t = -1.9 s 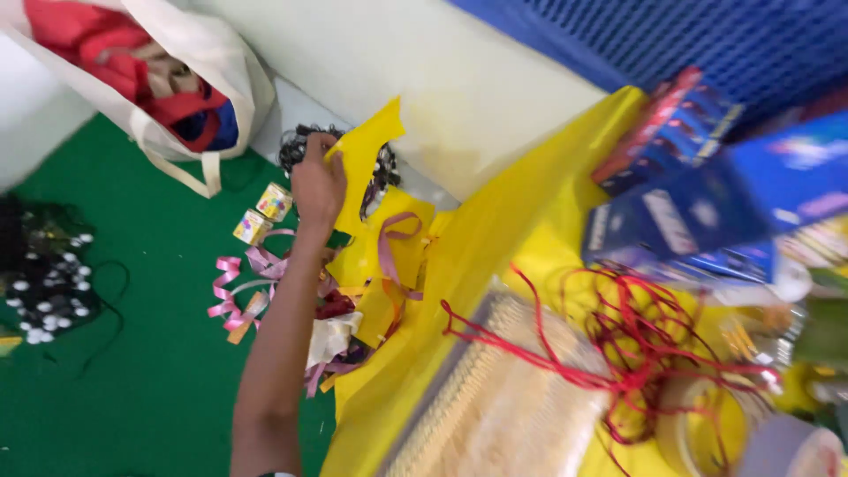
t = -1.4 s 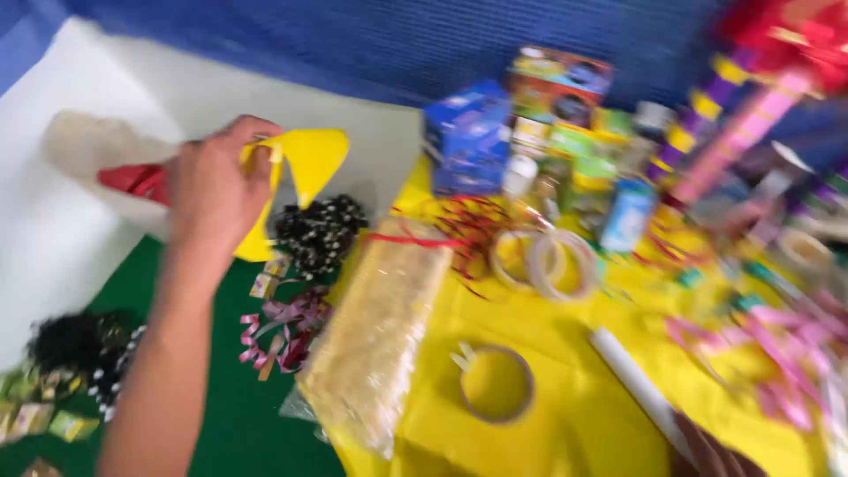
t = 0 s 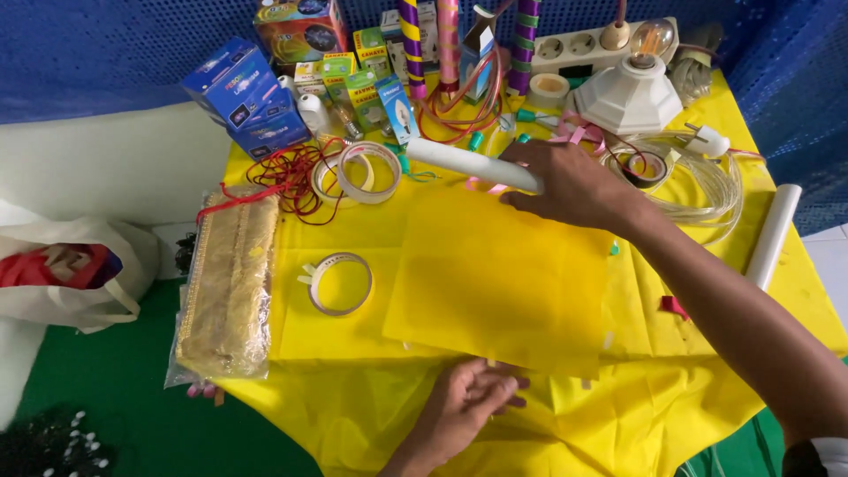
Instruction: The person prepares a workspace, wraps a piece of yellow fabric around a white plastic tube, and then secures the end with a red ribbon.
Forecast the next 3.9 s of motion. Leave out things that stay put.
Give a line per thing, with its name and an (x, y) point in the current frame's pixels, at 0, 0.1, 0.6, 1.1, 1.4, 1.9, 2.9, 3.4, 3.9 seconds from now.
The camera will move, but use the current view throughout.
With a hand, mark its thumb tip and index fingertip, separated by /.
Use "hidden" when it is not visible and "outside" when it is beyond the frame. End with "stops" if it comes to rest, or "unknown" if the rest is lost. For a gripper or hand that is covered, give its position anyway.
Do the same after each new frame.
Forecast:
yellow fabric sheet: (501, 281) (503, 293) (493, 277) (481, 247) (486, 242) (477, 253) stops
white plastic tube: (498, 170) (494, 173) (526, 260) (500, 317) (497, 316) (494, 316) (481, 322) stops
left hand: (507, 387)/(512, 371) (515, 411)/(514, 403) (463, 311)/(475, 288) (449, 279)/(468, 270) (447, 276)/(471, 272) (438, 281)/(463, 279) (417, 337)/(435, 322) (419, 338)/(438, 321) (434, 354)/(442, 319)
right hand: (520, 202)/(507, 168) (509, 197)/(504, 171) (561, 266)/(538, 251) (517, 318)/(495, 307) (504, 316)/(481, 308) (507, 318)/(485, 308) (506, 319)/(482, 304) (509, 321)/(488, 305) (508, 321)/(489, 307)

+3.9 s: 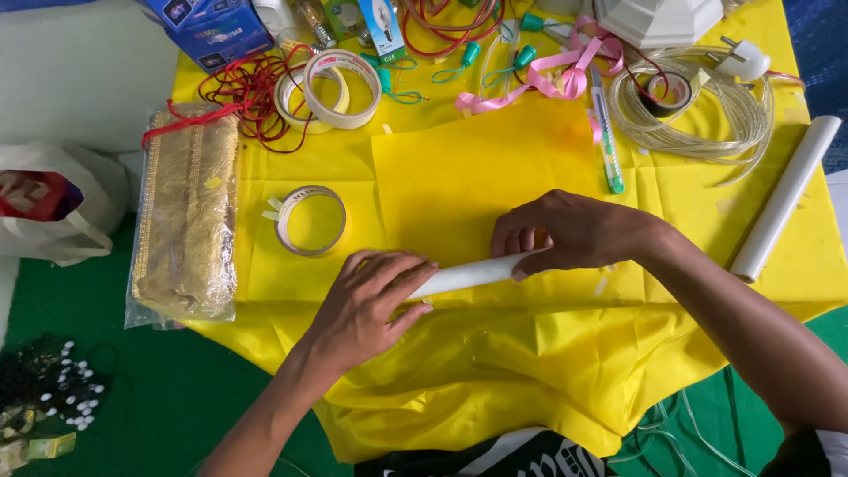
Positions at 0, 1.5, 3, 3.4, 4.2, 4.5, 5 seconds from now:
white plastic tube: (488, 270) (498, 265) (493, 268) (503, 269) (504, 261) stops
left hand: (431, 305)/(442, 267) (427, 300)/(425, 297) (460, 291)/(467, 268) (491, 279)/(489, 275) (481, 271)/(492, 250) stops
right hand: (516, 271)/(496, 255) (517, 268)/(495, 251) (517, 271)/(515, 257) (529, 274)/(520, 247) (614, 278)/(614, 256) stops

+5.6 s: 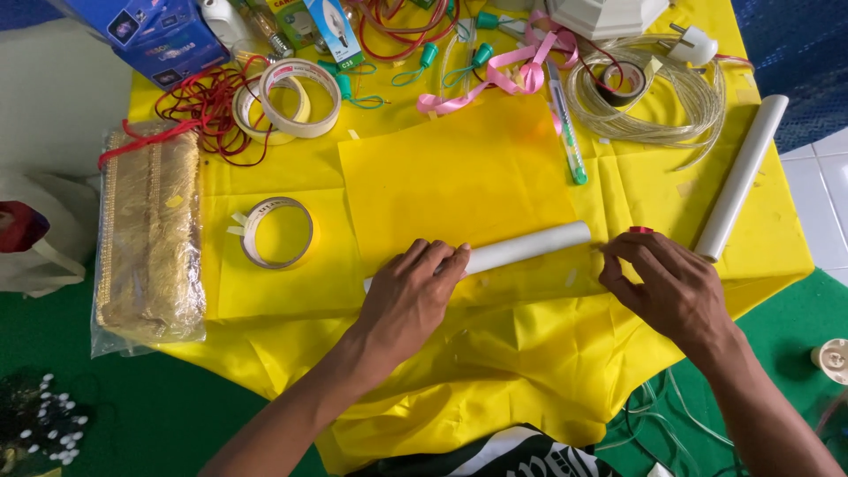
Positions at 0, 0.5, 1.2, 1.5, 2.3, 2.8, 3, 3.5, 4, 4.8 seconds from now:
left hand: (456, 275)/(465, 248) (455, 273)/(464, 249) (464, 275)/(462, 252) (464, 273)/(465, 248) (458, 285)/(467, 259) (460, 279)/(459, 270) (460, 275)/(462, 265) (469, 270)/(464, 265) (467, 271)/(458, 260) (460, 251)/(457, 249)
right hand: (613, 256)/(611, 249) (507, 334)/(507, 325) (491, 292)/(489, 289) (493, 295)/(494, 291) (544, 261)/(530, 246) (537, 267)/(521, 251) (531, 282)/(518, 247) (519, 270)/(517, 251) (522, 251)/(516, 244) (498, 275)/(486, 264)

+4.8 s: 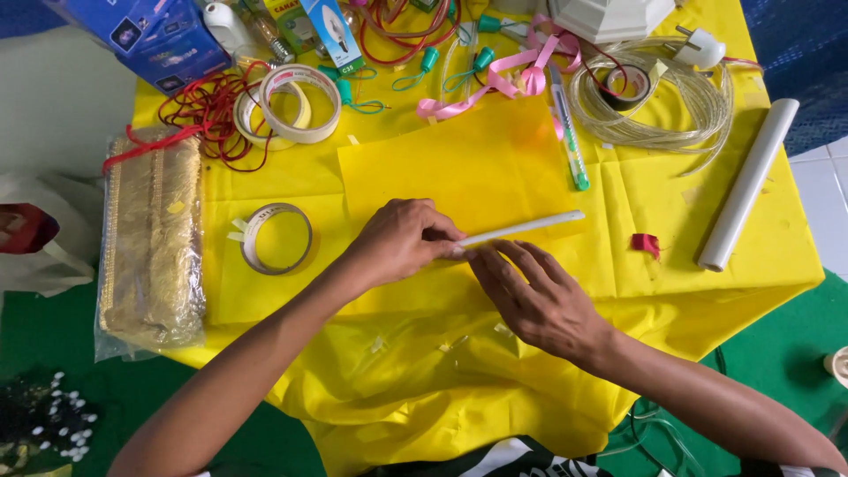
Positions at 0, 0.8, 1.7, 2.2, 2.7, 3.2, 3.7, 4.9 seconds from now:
yellow fabric sheet: (458, 188) (455, 190) (461, 200) stops
left hand: (456, 249)/(454, 246) (459, 253)/(455, 256) (492, 301)/(485, 267) (472, 304)/(468, 266) (440, 281)/(457, 255) (413, 275)/(434, 253) (410, 277)/(411, 255) (391, 275)/(388, 250)
right hand: (492, 272)/(480, 261) (519, 260)/(506, 238) (517, 274)/(510, 236) (516, 267)/(509, 235) (514, 257)/(514, 240) (511, 255)/(512, 237) (521, 254)/(523, 232) (537, 256)/(540, 231)

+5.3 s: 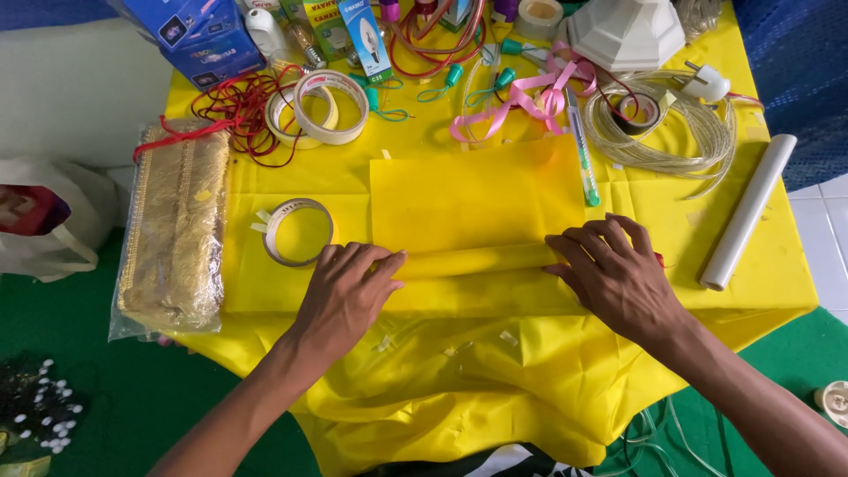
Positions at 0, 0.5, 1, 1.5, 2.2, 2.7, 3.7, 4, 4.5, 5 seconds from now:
left hand: (402, 275)/(406, 252) (404, 276)/(408, 256) (398, 277)/(399, 259) (396, 268)/(393, 255) (398, 264)/(389, 257) (392, 261)/(384, 255) (455, 282)/(459, 237) (528, 302)/(513, 243) (507, 274)/(506, 225) (489, 266)/(502, 227)
right hand: (548, 265)/(550, 242) (547, 271)/(549, 252) (539, 267)/(549, 243) (543, 260)/(550, 241) (549, 256)/(556, 241) (548, 255)/(556, 239) (549, 250)/(554, 235) (551, 249)/(556, 237) (540, 242)/(538, 220) (518, 253)/(516, 228)

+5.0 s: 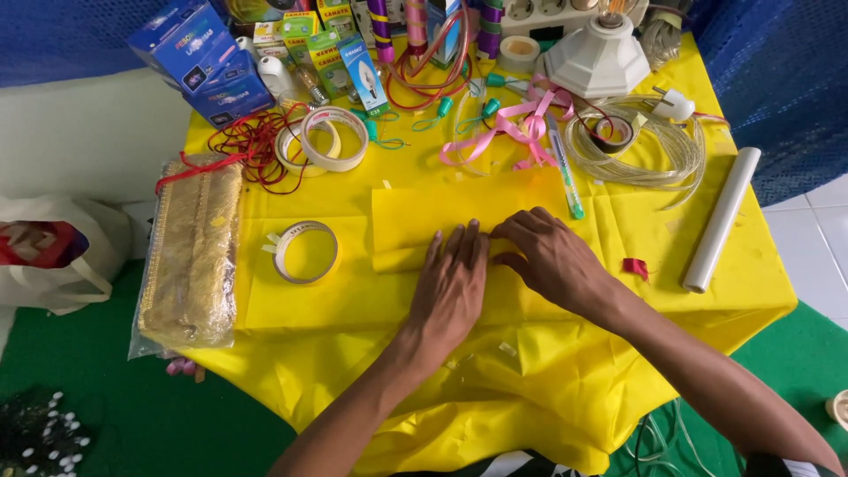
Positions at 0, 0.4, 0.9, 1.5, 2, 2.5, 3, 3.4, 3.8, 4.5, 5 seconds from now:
yellow fabric sheet: (469, 223) (464, 237) (462, 238) (469, 239) (467, 243) (470, 254) (468, 248) (469, 240) (470, 229) (466, 207) (460, 202)
left hand: (474, 272)/(483, 235) (468, 280)/(477, 255) (484, 279)/(470, 251) (481, 276)/(470, 215) (464, 303)/(461, 251) (473, 302)/(466, 248) (464, 280)/(459, 223) (472, 264)/(460, 205) (481, 237)/(460, 186) (484, 200)/(454, 156) (480, 185)/(448, 146)
right hand: (498, 258)/(495, 236) (494, 270)/(494, 251) (491, 268)/(488, 251) (481, 263)/(477, 246) (480, 267)/(482, 257) (483, 278)/(477, 244) (472, 264)/(478, 244) (475, 246)/(476, 227) (472, 227)/(468, 176) (464, 187)/(466, 141) (461, 180)/(463, 127)

